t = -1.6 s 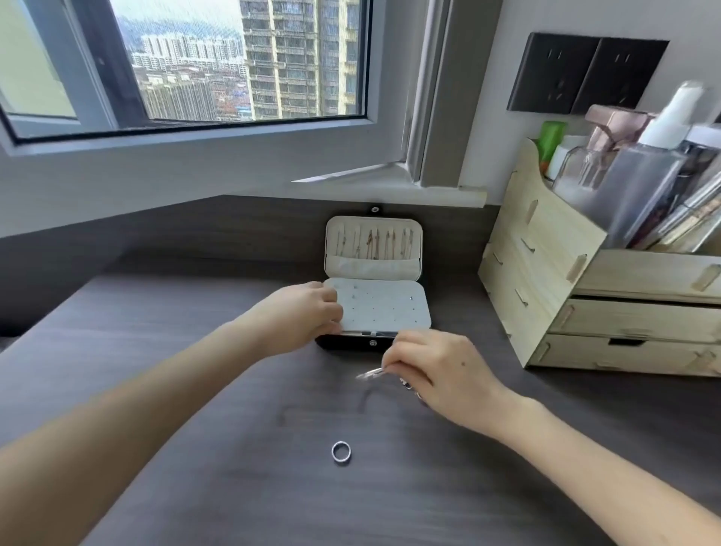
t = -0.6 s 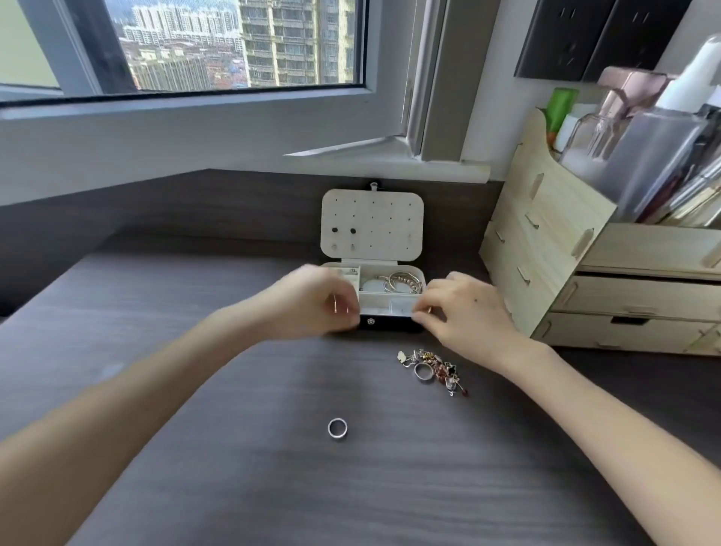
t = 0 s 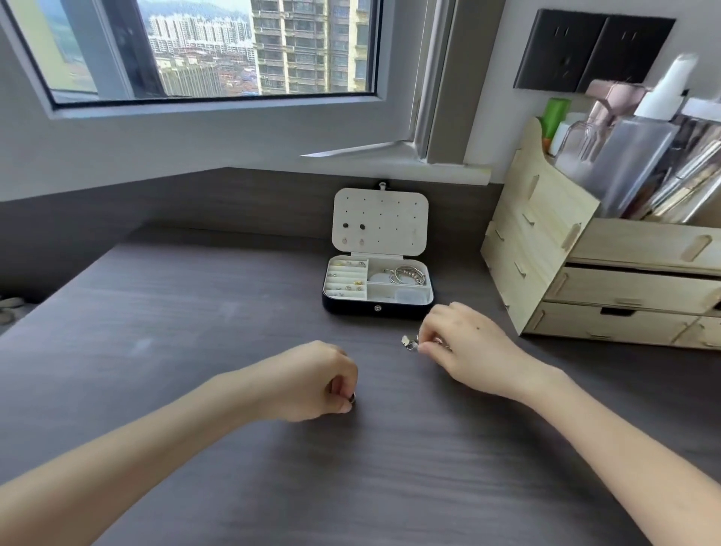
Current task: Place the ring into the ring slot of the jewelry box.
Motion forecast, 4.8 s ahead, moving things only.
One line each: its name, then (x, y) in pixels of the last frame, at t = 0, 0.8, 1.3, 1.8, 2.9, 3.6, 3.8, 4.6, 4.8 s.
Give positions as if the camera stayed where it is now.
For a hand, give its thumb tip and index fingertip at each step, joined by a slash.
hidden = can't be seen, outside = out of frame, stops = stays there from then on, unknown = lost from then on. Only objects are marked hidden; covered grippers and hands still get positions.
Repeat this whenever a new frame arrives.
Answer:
silver band ring: (351, 399) (326, 258) (330, 255) hidden hidden hidden hidden hidden hidden
white petal earring: (406, 341) (406, 341) (406, 341) (406, 341) (415, 314) (429, 306) (396, 279) (358, 275) (361, 274)
white petal earring: hidden hidden hidden hidden hidden (415, 333) (369, 287) (353, 274) (354, 275)
left hand: (352, 398)/(348, 395) (315, 253)/(319, 257) (322, 253)/(326, 256) (334, 250)/(346, 257) (374, 286)/(373, 292) (414, 327)/(419, 332) (369, 288)/(370, 290) (354, 272)/(356, 272) (355, 271)/(356, 271)
right hand: (414, 338)/(422, 343) (337, 252)/(338, 260) (334, 256)/(329, 252) (359, 256)/(357, 263) (409, 311)/(414, 314) (423, 303)/(425, 303) (391, 277)/(392, 277) (353, 271)/(366, 267) (359, 268)/(366, 268)

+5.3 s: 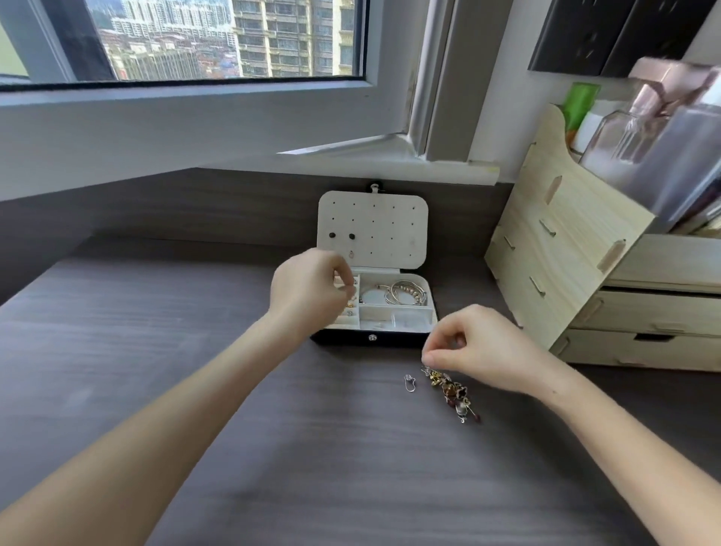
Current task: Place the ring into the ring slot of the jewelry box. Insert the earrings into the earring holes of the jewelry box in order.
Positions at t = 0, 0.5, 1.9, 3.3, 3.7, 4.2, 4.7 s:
black jewelry box with white interior: (373, 276) (373, 276) (373, 276) (338, 510) (345, 525) outside outside
gold stud earring: hidden hidden (444, 374) (342, 328) (331, 337) (312, 352) (285, 373)
left hand: (350, 280)/(351, 282) (428, 366)/(433, 358) (305, 251)/(283, 244) (249, 425)/(257, 440) (240, 443)/(231, 470) (274, 383)/(270, 333) (298, 377)/(300, 377)
right hand: (419, 358)/(424, 362) (442, 379)/(437, 374) (441, 366)/(443, 373) (352, 324)/(352, 326) (335, 353)/(340, 358) (322, 332)/(322, 342) (269, 392)/(286, 387)

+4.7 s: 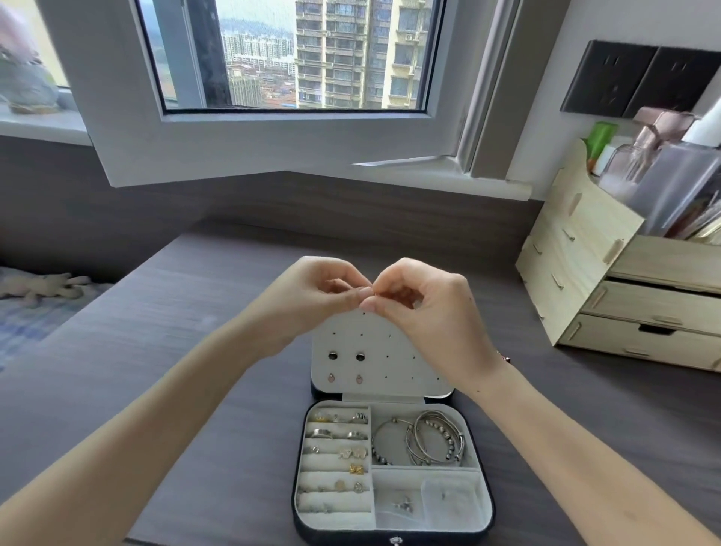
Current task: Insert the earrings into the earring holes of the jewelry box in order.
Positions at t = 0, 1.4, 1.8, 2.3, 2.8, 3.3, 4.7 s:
black jewelry box with white interior: (390, 423) (390, 423) (390, 423) (390, 423) (384, 423) (379, 425) (372, 445)
gold stud earring: (371, 292) (383, 302) (382, 308) (382, 300) (335, 329) (338, 331) (338, 372)
left hand: (379, 293)/(377, 300) (380, 307)/(382, 306) (387, 313)/(385, 314) (354, 290)/(346, 295) (329, 295)/(331, 305) (324, 297)/(331, 305) (339, 366)/(347, 362)
right hand: (360, 301)/(371, 299) (375, 315)/(383, 298) (383, 322)/(380, 312) (383, 309)/(380, 303) (332, 319)/(335, 321) (333, 329)/(333, 327) (338, 369)/(357, 364)

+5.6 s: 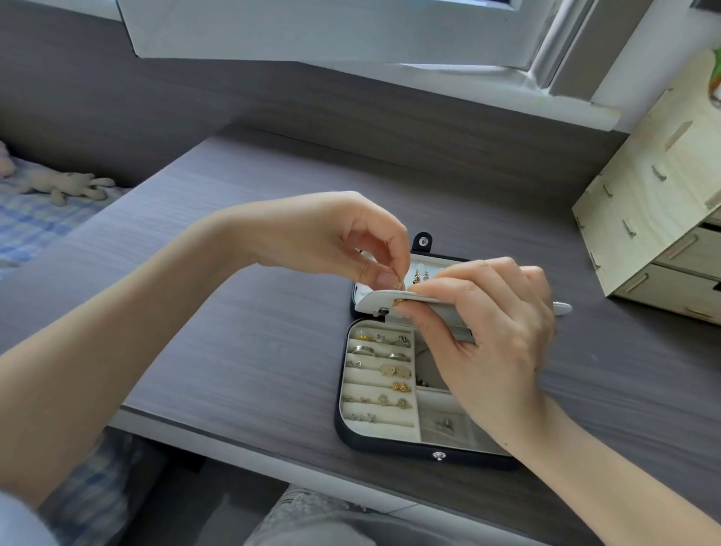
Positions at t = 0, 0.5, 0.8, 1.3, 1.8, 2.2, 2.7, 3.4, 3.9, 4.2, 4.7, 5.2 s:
black jewelry box with white interior: (425, 369) (428, 367) (429, 372) (434, 369) (447, 355) (435, 347) (437, 347) (434, 346) (436, 346) (437, 347) (417, 352) (421, 352)
silver drop earring: hidden hidden hidden hidden hidden (509, 285) (519, 263) (459, 231) (440, 244) (447, 254) stops
silver drop earring: hidden hidden hidden hidden hidden hidden hidden hidden hidden hidden (489, 280) (500, 263)
left hand: (400, 286)/(401, 284) (418, 289)/(409, 290) unknown
right hand: (396, 286)/(416, 286) (398, 285)/(417, 284) (396, 289)/(415, 289) (400, 278)/(413, 280) (400, 233)/(417, 211) (538, 265)/(528, 266) (526, 253)/(518, 258) (462, 226)/(451, 227) (450, 234)/(446, 243) (506, 216)/(524, 247) (525, 272)/(516, 267) (501, 271)/(502, 276)

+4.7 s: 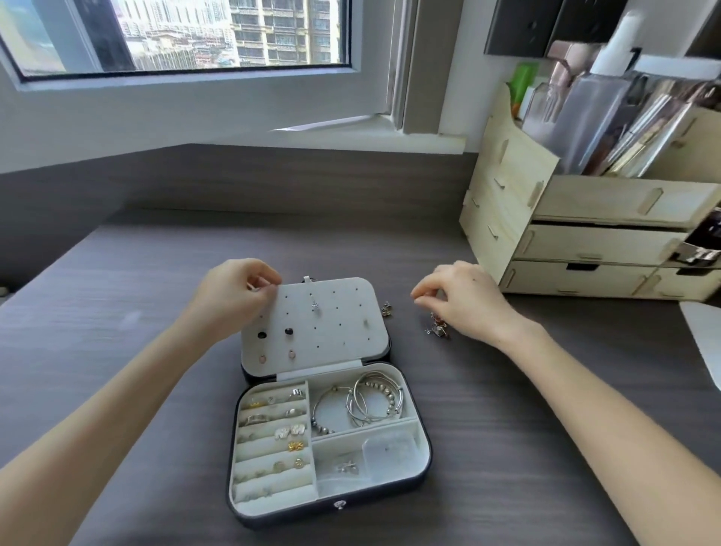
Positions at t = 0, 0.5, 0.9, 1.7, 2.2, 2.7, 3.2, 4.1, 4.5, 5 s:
silver drop earring: (386, 306) (383, 291) (379, 276) (328, 287) (319, 308) (318, 303) (344, 292) (341, 294) stops
left hand: (268, 283)/(281, 281) (275, 279)/(284, 283) (309, 274)/(313, 274) (320, 276)/(316, 279) (321, 299)/(318, 302) (320, 297)/(323, 297) (271, 272)/(300, 263) (273, 278)/(296, 274) (270, 273)/(285, 266) (268, 288)/(286, 281)
right hand: (413, 292)/(407, 288) (394, 296)/(397, 300) (382, 282)/(378, 285) (348, 284)/(331, 284) (315, 305)/(323, 314) (313, 303)/(321, 314) (354, 280)/(351, 297) (335, 275)/(349, 284) (394, 247)/(411, 266) (385, 301)/(380, 298)

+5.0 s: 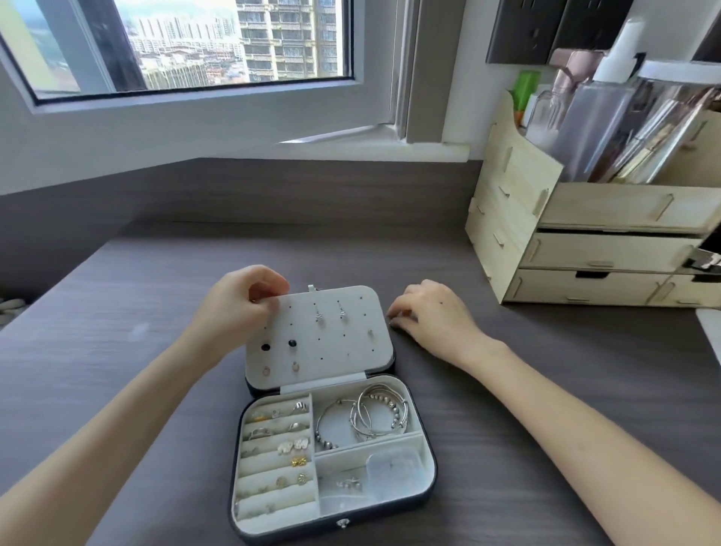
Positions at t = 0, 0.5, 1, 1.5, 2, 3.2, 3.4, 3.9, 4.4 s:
black jewelry box with white interior: (329, 410) (330, 404) (324, 406) (326, 407) (322, 408) (315, 414) stops
gold stud earring: (391, 319) (340, 268) (281, 289) (276, 284) (273, 294) (271, 302) (271, 299) (279, 304) (285, 321)
left hand: (272, 299)/(289, 292) (290, 284)/(303, 288) (283, 295)/(289, 299) (276, 281)/(288, 294) (276, 289)/(284, 303) (279, 296)/(280, 311) (278, 298)/(280, 306) (285, 301)/(280, 308) (282, 283)/(276, 297)
right hand: (389, 311)/(385, 308) (343, 265)/(351, 273) (265, 290)/(283, 292) (270, 281)/(278, 279) (268, 295)/(283, 297) (267, 300)/(271, 304) (264, 306)/(275, 305) (281, 309)/(282, 307) (287, 321)/(286, 323)

